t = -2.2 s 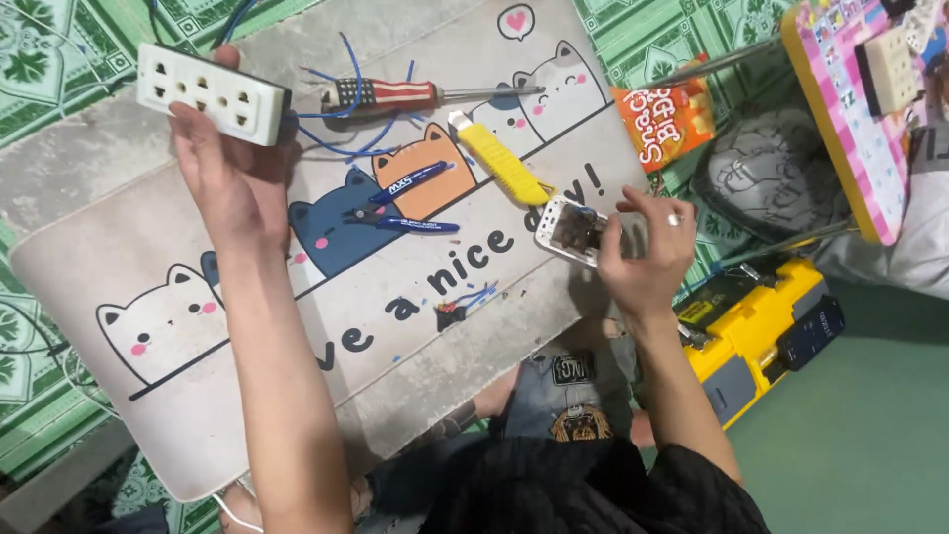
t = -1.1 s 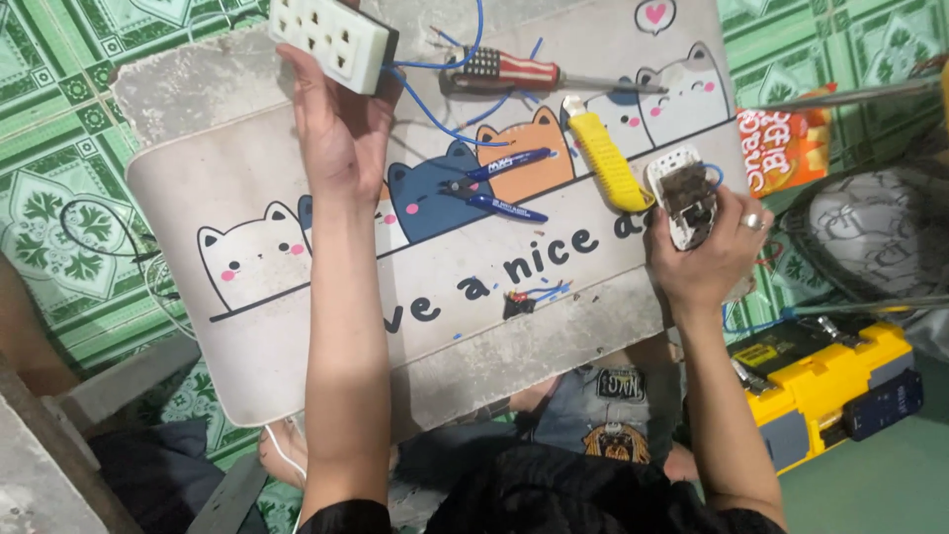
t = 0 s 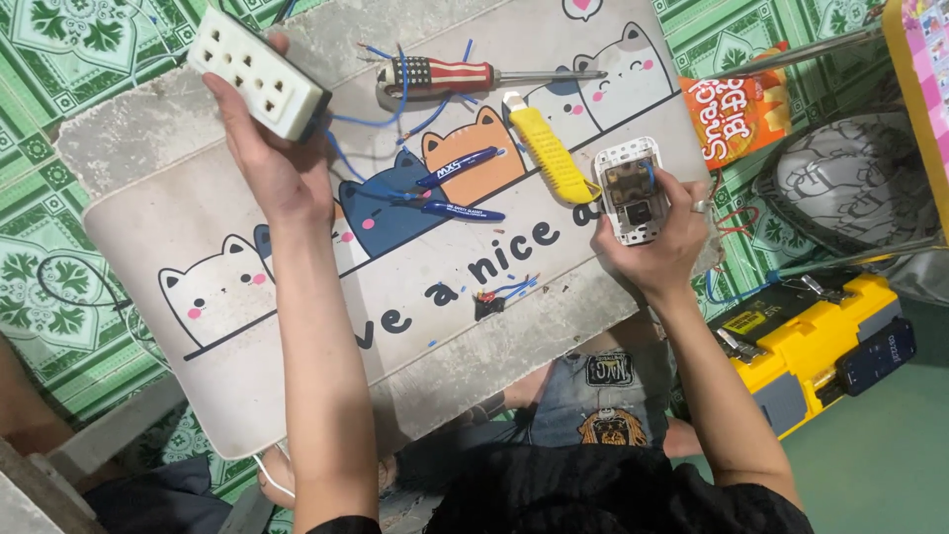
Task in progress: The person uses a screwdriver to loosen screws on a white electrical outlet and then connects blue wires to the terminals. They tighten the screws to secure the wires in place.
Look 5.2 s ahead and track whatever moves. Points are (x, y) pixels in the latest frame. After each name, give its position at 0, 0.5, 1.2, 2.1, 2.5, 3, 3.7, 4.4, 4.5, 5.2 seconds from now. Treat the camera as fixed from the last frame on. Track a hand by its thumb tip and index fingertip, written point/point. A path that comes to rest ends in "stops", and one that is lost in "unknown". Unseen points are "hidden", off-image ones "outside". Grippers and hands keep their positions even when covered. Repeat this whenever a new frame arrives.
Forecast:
white three-socket outlet box: (258, 76) (287, 79) (300, 82) stops
white outlet faceplate with exposed terminals: (633, 193) (636, 198) (445, 128) (387, 116) (332, 96) (290, 83) (288, 86) (307, 91) (306, 87) (322, 85)
blue wire: (371, 122) (387, 152) hidden hidden hidden (396, 148) stops
left hand: (216, 85)/(229, 38) (282, 81)/(210, 55) (435, 168)/(381, 102) (416, 146)/(365, 66) (354, 131)/(303, 50) (311, 115)/(247, 50) (300, 105)/(239, 44) (318, 103)/(258, 49) (316, 103)/(259, 52) (323, 102)/(269, 51)
right hand: (609, 216)/(660, 174) (613, 226)/(668, 189) (441, 163)/(477, 139) (425, 170)/(420, 138) (506, 143)/(485, 138) (614, 285)/(623, 265) (554, 253)/(564, 244) (548, 298)/(554, 283) (555, 294)/(559, 284) (569, 351)/(573, 325)

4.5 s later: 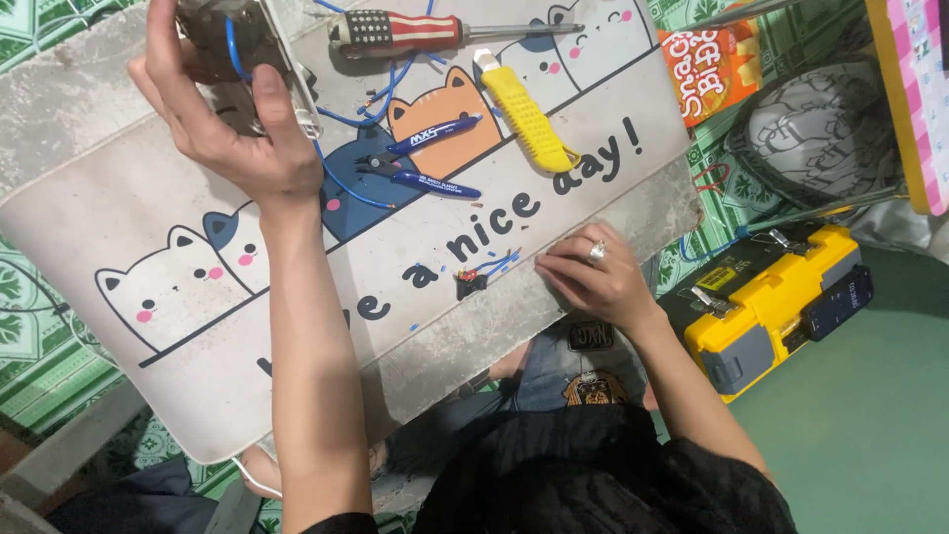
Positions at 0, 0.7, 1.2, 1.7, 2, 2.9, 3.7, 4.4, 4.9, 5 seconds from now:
white outlet faceplate with exposed terminals: (240, 52) (260, 48) (247, 40) (255, 46) (254, 41) (230, 60) (280, 54) (172, 69) (184, 47) (187, 48)
left hand: (255, 71)/(174, 8) (263, 69)/(187, 7) (255, 65)/(183, 0) (258, 73)/(184, 7) (257, 64)/(194, 4) (247, 65)/(169, 5) (306, 91)/(210, 29) (189, 106)/(103, 27) (175, 74)/(92, 1) (175, 74)/outside
right hand: (536, 268)/(540, 258) (552, 325)/(556, 299) (558, 281)/(560, 268) (640, 153)/(646, 144) (815, 139)/(793, 128) (487, 299)/(479, 258) (450, 112)/(431, 92) (388, 88)/(380, 87) stops

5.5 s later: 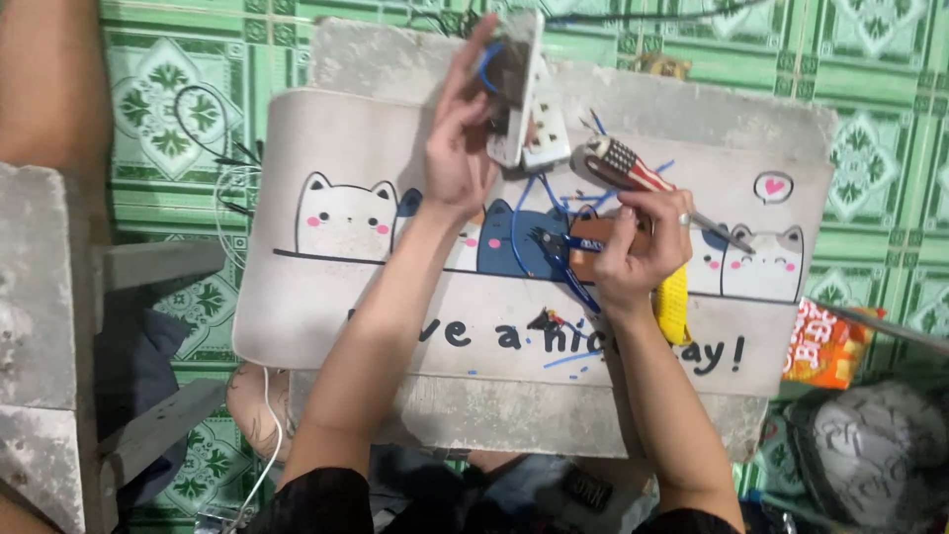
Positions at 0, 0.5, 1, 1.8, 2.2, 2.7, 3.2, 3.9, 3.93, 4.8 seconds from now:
white three-socket outlet box: (546, 122) (546, 122) (546, 122) (546, 122) (546, 122) (546, 122) (546, 122) (540, 113) (537, 113) (496, 101)
white outlet faceplate with exposed terminals: (513, 89) (489, 141) (470, 134) (471, 112) (513, 132) (601, 186) (650, 181) (671, 174) (670, 174) (681, 179)
left hand: (486, 98)/(483, 30) (479, 105)/(496, 91) (452, 96)/(476, 98) (456, 95)/(471, 85) (500, 151)/(515, 81) (571, 221)/(594, 156) (494, 95)/(495, 84) (536, 137)/(531, 76) (533, 137)/(533, 81) (597, 191)/(586, 186)
right hand: (633, 206)/(624, 202) (698, 221)/(665, 204) (703, 227)/(671, 206) (667, 216)/(629, 209) (660, 210)/(631, 201) (582, 237)/(656, 175) (664, 210)/(708, 164) (658, 204)/(719, 166) (657, 205)/(718, 166) (666, 207)/(729, 177)

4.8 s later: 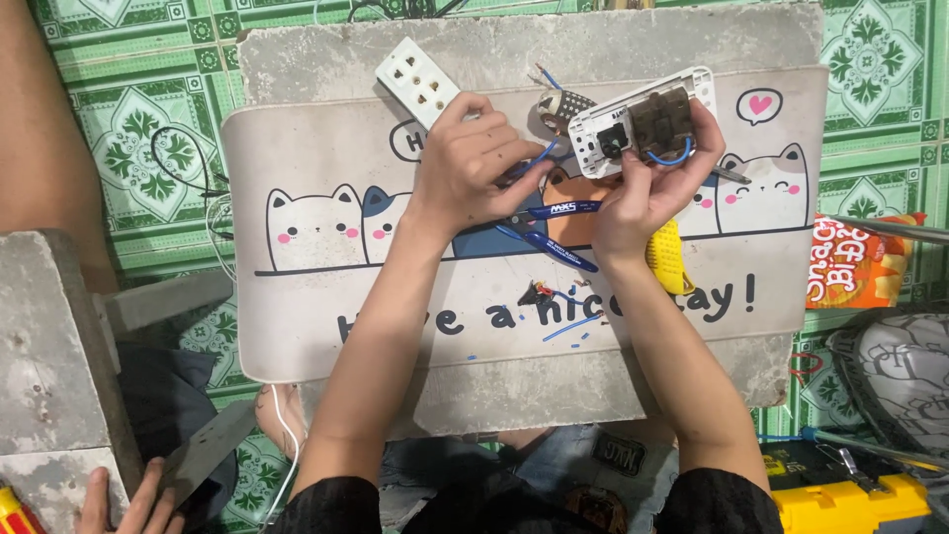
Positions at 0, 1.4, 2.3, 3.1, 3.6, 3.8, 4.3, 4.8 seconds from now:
white outlet faceplate with exposed terminals: (642, 125) (593, 138) stops
left hand: (551, 156)/(539, 153) (533, 139)/(528, 145) (539, 140)/(526, 156) (538, 144)/(529, 154) (548, 152)/(537, 158) (550, 152)/(544, 156) (543, 146)/(533, 155) (552, 159)/(541, 153)
right hand: (633, 157)/(691, 112) (548, 150)/(547, 151) (547, 147)/(547, 152) (558, 153)/(556, 146) (556, 153)/(558, 162) (560, 154)/(564, 162) (555, 147)/(549, 153) (559, 153)/(561, 161)

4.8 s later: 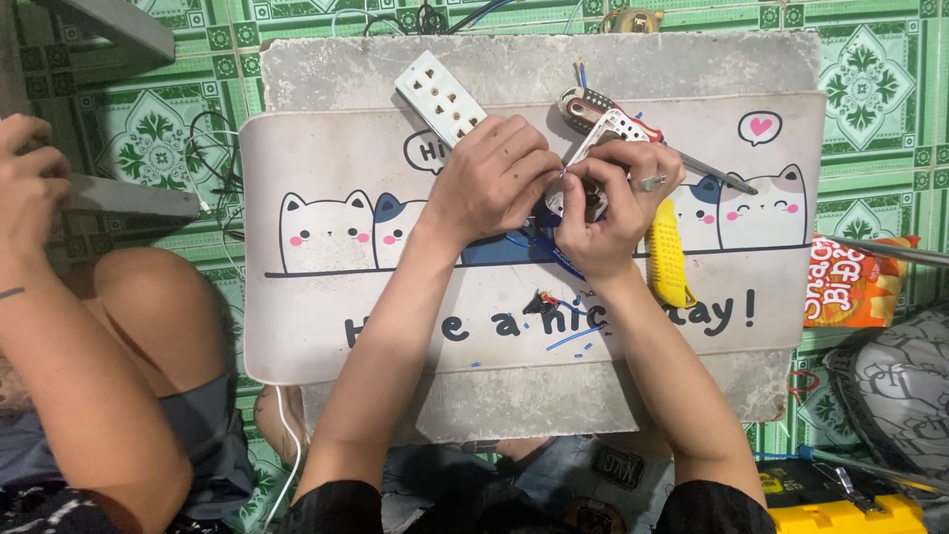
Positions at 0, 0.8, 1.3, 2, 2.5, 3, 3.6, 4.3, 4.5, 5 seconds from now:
white outlet faceplate with exposed terminals: (605, 157) (604, 159) (596, 167) (573, 176) (567, 176) (585, 166) (584, 168) (575, 185) stops
blue wire: (555, 177) (552, 181) (540, 174) (537, 152) (521, 152) (538, 159) (527, 159) (535, 162) (533, 161) (558, 162)
left hand: (563, 171)/(552, 165) (557, 179)/(551, 175) (551, 156)/(556, 151) (538, 141)/(547, 136) (542, 144)/(549, 135) (551, 152)/(553, 149) (554, 155)/(550, 151) (553, 160)/(551, 155) (554, 156)/(552, 153) (556, 163)/(558, 159)
right hand: (569, 165)/(570, 174) (574, 171)/(579, 177) (603, 188)/(624, 131) (561, 213)/(595, 125) (541, 201)/(598, 127) (577, 183)/(598, 132) (590, 183)/(602, 135) (599, 176)/(581, 154) (625, 192)/(603, 153) (581, 170)/(578, 159)

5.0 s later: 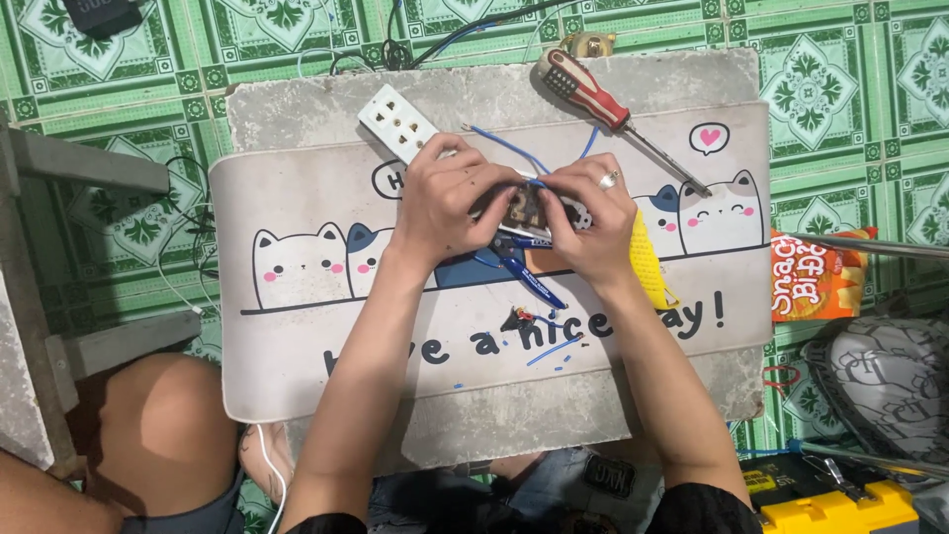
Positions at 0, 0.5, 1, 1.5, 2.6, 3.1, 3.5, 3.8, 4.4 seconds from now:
white outlet faceplate with exposed terminals: (534, 208) (534, 212) (564, 192) (524, 203) hidden (477, 220) (485, 214) (480, 221) (471, 221)
American-flag screwdriver handle: (584, 89) (584, 89) (584, 89) (584, 89) hidden (663, 111) (706, 110) (718, 112) (830, 111)
metal screwdriver shaft: (667, 162) (667, 162) (667, 162) (667, 162) hidden (552, 184) (557, 178) (537, 171) (516, 143)
left hand: (517, 185)/(519, 182) (522, 192)/(520, 187) (545, 230)/(541, 147) (536, 216)/(530, 163) unknown
right hand: (542, 190)/(537, 180) (545, 186)/(547, 189) (599, 174)/(609, 179) (557, 201)/(572, 203) unknown

